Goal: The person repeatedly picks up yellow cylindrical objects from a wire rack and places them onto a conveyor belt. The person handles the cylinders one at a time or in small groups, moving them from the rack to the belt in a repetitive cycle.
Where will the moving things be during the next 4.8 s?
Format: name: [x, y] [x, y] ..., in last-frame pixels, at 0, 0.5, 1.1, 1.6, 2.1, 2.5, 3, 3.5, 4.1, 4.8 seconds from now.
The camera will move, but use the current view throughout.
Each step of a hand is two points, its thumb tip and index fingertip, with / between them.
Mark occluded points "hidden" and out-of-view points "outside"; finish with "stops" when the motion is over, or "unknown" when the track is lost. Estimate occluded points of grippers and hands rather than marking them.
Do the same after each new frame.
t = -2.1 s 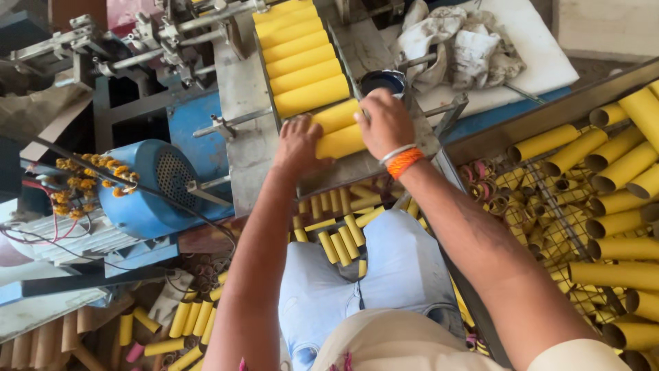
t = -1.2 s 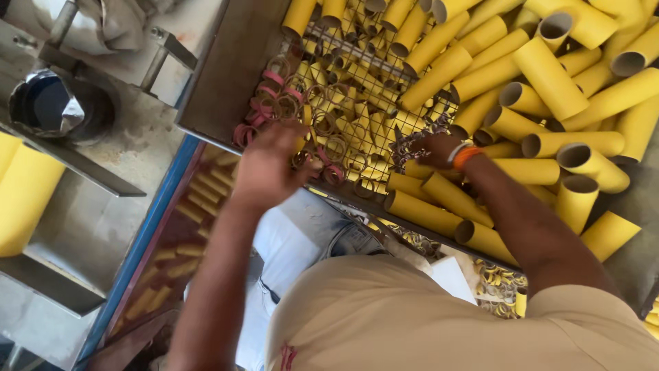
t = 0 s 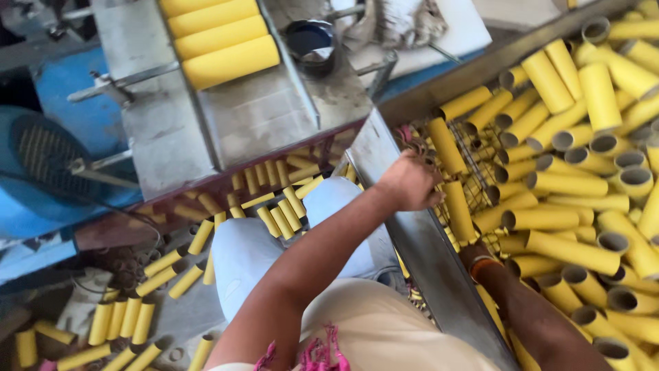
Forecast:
pair of yellow cardboard tubes: hidden [463, 69] [261, 101] [260, 87] [237, 37] stops
pair of yellow cardboard tubes: hidden hidden hidden [462, 171] [457, 146] [453, 145] [448, 157] [454, 169] [379, 76] [257, 77]
left hand: [441, 199]/[433, 185] [403, 148]/[390, 65] [267, 135]/[254, 79] [289, 117]/[283, 71] [447, 170]/[449, 146] [448, 167]/[444, 148] [441, 169]/[425, 161] [437, 172]/[424, 157] [371, 145]/[361, 93] [254, 116]/[236, 71]
right hand: [437, 257]/[437, 253] [520, 86]/[521, 79] [355, 80]/[359, 71] [493, 192]/[501, 189] [463, 196]/[461, 184] [466, 165]/[475, 162] [476, 162]/[486, 154] [469, 179]/[478, 176] [425, 67]/[449, 38] [440, 140]/[444, 126]

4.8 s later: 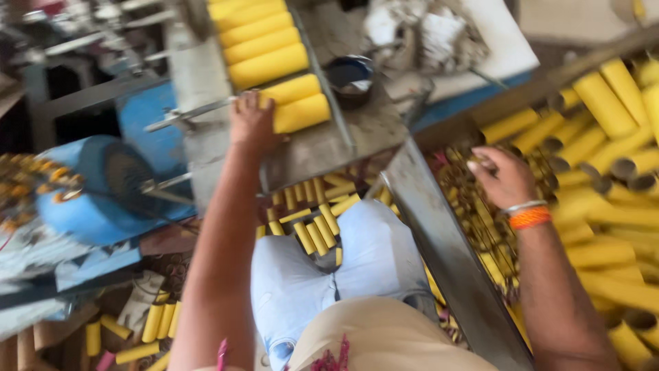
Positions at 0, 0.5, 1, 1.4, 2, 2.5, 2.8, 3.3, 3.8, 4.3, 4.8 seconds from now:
pair of yellow cardboard tubes: [291, 104] [263, 62] stops
pair of yellow cardboard tubes: hidden [587, 234] [576, 241] [536, 251] [419, 115] [304, 113] [299, 115] [285, 98] [276, 96] stops
pair of yellow cardboard tubes: hidden hidden hidden hidden hidden hidden hidden [497, 164] [497, 172] [521, 236] [457, 123]
left hand: [287, 140]/[272, 99] [479, 193]/[482, 170] [478, 203]/[477, 184] [477, 204]/[474, 187] [424, 181]/[410, 118] [298, 155]/[287, 121] [293, 117]/[274, 87] [283, 139]/[277, 90] [357, 148]/[356, 115] [384, 189]/[386, 164] [370, 194]/[343, 144]
right hand: [471, 166]/[475, 152] [525, 251]/[532, 242] [520, 258]/[517, 240] [550, 226]/[564, 221] [468, 99]/[470, 78] [353, 115]/[357, 101] [469, 144]/[475, 132] [522, 204]/[530, 196] [494, 200]/[504, 190] [562, 237]/[561, 230] [524, 117]/[537, 103]

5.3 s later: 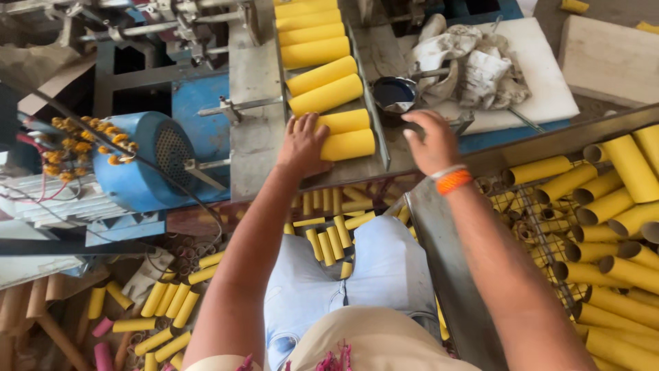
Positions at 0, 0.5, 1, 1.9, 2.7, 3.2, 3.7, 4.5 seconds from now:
pair of yellow cardboard tubes: [340, 135] [350, 91] [327, 80] [327, 80] [327, 80] [327, 80] [327, 80] hidden
pair of yellow cardboard tubes: hidden hidden [617, 290] [607, 268] [362, 138] [353, 114] [337, 122] [327, 90]
left hand: [329, 165]/[324, 129] [367, 134]/[377, 106] [510, 258]/[521, 234] [510, 257]/[503, 235] [358, 181]/[351, 133] [335, 152]/[333, 113] [332, 116]/[331, 89] [508, 273]/[527, 246]
right hand: [410, 135]/[408, 120] [585, 282]/[592, 275] [561, 286]/[593, 276] [602, 280]/[610, 265] [388, 137]/[387, 121] [492, 194]/[500, 179] [554, 275]/[563, 267] [641, 363]/outside

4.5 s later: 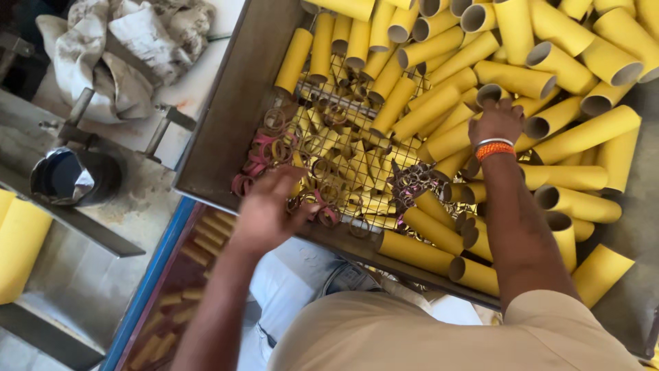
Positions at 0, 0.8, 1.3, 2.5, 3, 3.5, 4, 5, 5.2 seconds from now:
pair of yellow cardboard tubes: [453, 142] [366, 149] [64, 236] outside outside outside outside outside hidden
pair of yellow cardboard tubes: hidden hidden hidden [401, 130] [400, 146] [398, 158] [254, 132] [37, 234] outside
left hand: [311, 207]/[298, 172] [308, 200]/[285, 165] [116, 265]/[52, 245] [326, 203]/[314, 178] [317, 193]/[306, 183] [313, 191]/[304, 184] [277, 216]/[219, 166] [85, 232]/[36, 214] [223, 196]/[202, 171]
right hand: [472, 123]/[484, 105] [395, 119]/[391, 104] [72, 204]/[44, 191] [396, 148]/[401, 126] [415, 101]/[420, 92] [399, 130]/[398, 107] [291, 93]/[281, 70] [388, 139]/[392, 127] [404, 165]/[410, 147]

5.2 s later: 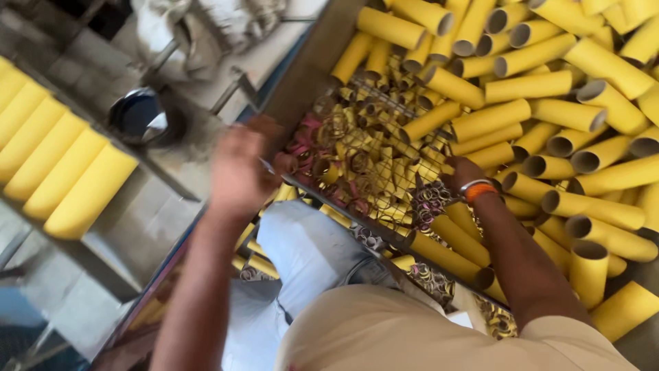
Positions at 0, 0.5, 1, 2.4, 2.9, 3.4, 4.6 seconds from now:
pair of yellow cardboard tubes: hidden hidden [436, 127] [242, 116] [131, 181] [71, 177] [71, 177]
pair of yellow cardboard tubes: hidden hidden hidden hidden hidden [468, 172] [412, 133]
left hand: [285, 165]/[273, 137] [363, 176]/[355, 160] [362, 172]/[354, 163] [265, 200]/[204, 165] [152, 214]/[106, 188] [288, 173]/[275, 147] [365, 187]/[339, 128]
right hand: [441, 173]/[449, 157] [416, 107]/[418, 88] [400, 152]/[395, 148] [322, 54]/[323, 28] [174, 175]/[170, 160] [463, 176]/[471, 162] [441, 111]/[439, 105]

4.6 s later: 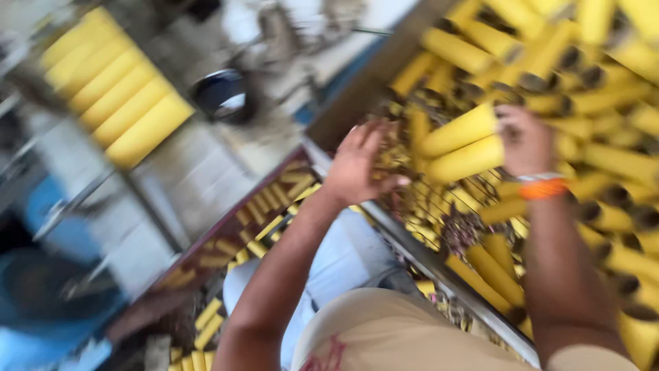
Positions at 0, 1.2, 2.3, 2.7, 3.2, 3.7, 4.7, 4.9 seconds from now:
pair of yellow cardboard tubes: [463, 144] [141, 140] [141, 140] [141, 140] [141, 140] [141, 140] hidden hidden
pair of yellow cardboard tubes: hidden [534, 193] [487, 133] [208, 151] [180, 138] [140, 120] stops
pair of yellow cardboard tubes: hidden hidden hidden hidden hidden [452, 136] [285, 144] [198, 176]
left hand: [408, 184]/[394, 121] [382, 182]/[372, 140] [385, 189]/[371, 142] [258, 189]/[201, 108] [206, 177]/[167, 126] [385, 172]/[376, 144] [309, 189]/[266, 114] [241, 200]/[193, 128]
right hand: [498, 126]/[497, 121] [518, 172]/[550, 163] [511, 132]/[520, 130] [246, 125]/[250, 111] [392, 141]/[398, 116] [421, 176]/[415, 151] [334, 132]/[326, 123] [237, 151]/[217, 152]

